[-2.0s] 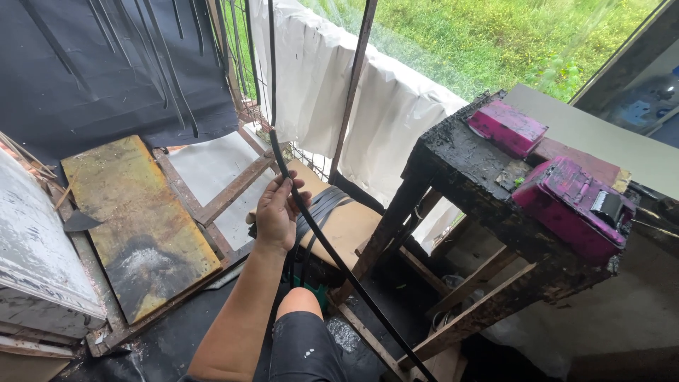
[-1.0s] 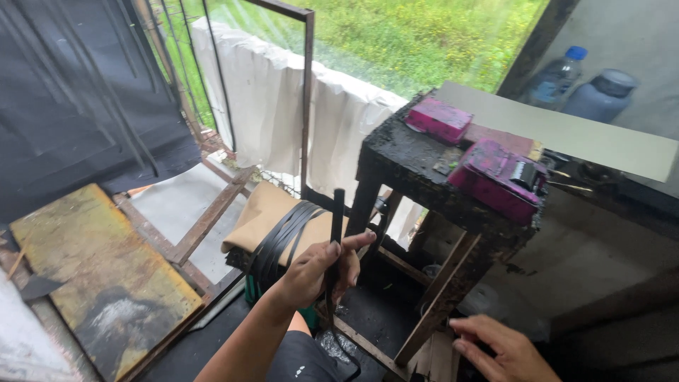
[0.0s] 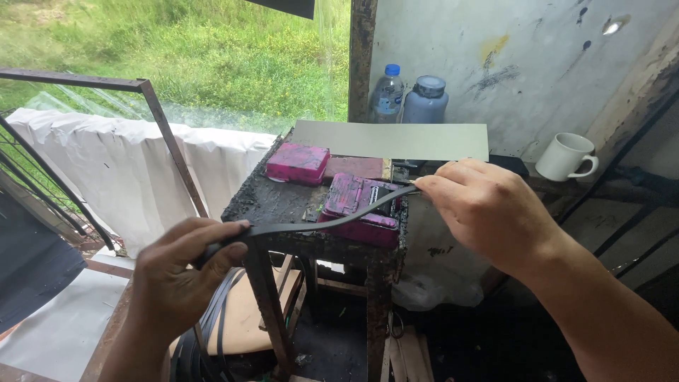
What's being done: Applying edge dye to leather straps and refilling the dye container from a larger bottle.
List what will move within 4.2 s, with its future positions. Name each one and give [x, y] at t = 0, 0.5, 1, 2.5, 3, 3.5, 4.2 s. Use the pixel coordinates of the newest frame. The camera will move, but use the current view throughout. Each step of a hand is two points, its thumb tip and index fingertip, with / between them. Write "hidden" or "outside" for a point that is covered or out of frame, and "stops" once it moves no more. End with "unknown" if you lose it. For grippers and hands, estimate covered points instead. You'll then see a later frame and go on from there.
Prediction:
black leather strap: [313, 226] [266, 157] [276, 153] [273, 183] [272, 184] [270, 184] [244, 189]
left hand: [242, 252]/[241, 225] [236, 167]/[221, 146] [233, 170]/[221, 147] [239, 195]/[244, 168] unknown
right hand: [427, 186]/[422, 186] [387, 189]/[391, 166] [379, 193]/[385, 171] [375, 196]/[361, 190] [377, 195]/[362, 191] [377, 194]/[361, 190] [375, 191]/[359, 186]

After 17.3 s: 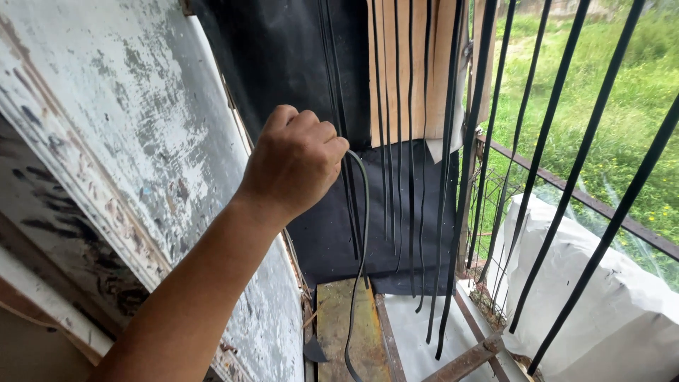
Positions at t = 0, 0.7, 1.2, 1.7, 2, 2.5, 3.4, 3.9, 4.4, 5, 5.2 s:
black leather strap: [365, 244] [398, 175] [412, 204] [463, 195] [482, 177] [561, 139] [572, 110] [578, 101] [576, 92] [564, 98] [543, 111]
left hand: [342, 149]/[338, 151] [357, 95]/[349, 103] [406, 125]/[397, 122] [450, 111]/[440, 112] [501, 48]/[513, 19] outside outside outside outside outside outside

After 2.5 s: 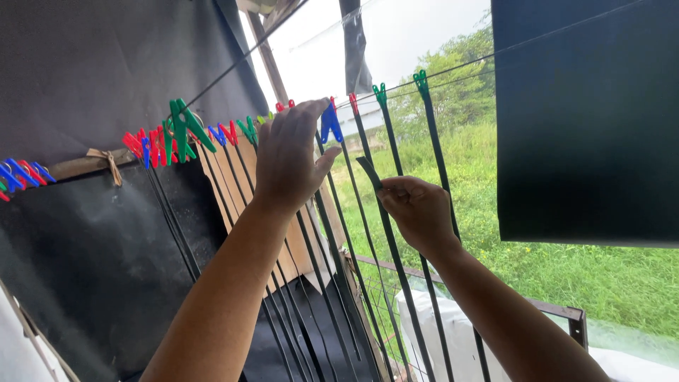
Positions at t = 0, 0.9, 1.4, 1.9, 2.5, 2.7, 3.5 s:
black leather strap: [401, 271] [395, 248] [396, 243] [392, 239] [387, 248] [379, 260] [379, 260]
large blue clothespin: [330, 122] [327, 105] [334, 117] [333, 115] [320, 111] stops
left hand: [336, 150]/[326, 105] [323, 111]/[320, 87] [325, 105]/[326, 98] [327, 108]/[326, 96] [308, 101]/[307, 86] [272, 118]/[286, 102] [247, 193]/[269, 171]
right hand: [385, 194]/[381, 185] [372, 160]/[369, 152] [367, 152]/[362, 144] [362, 152]/[358, 143] [360, 177]/[352, 155] [352, 175]/[343, 153] [345, 185]/[341, 158]

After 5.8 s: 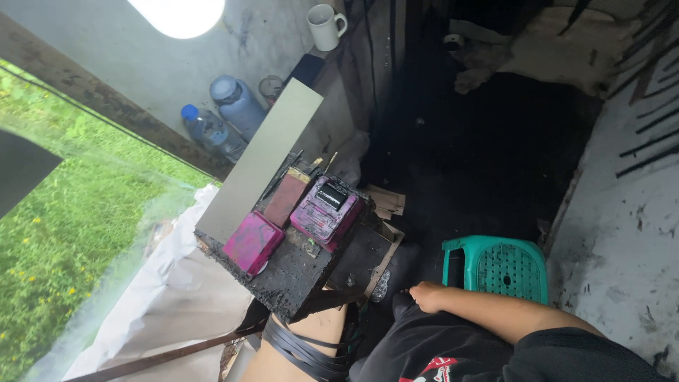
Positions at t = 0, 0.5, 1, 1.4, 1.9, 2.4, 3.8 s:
right hand: [420, 301]/[417, 302] [433, 312]/[435, 317] [439, 213]/[442, 212] [389, 155]/[379, 151] [341, 216]/[303, 191] [343, 219]/[303, 194] [343, 215]/[307, 197]

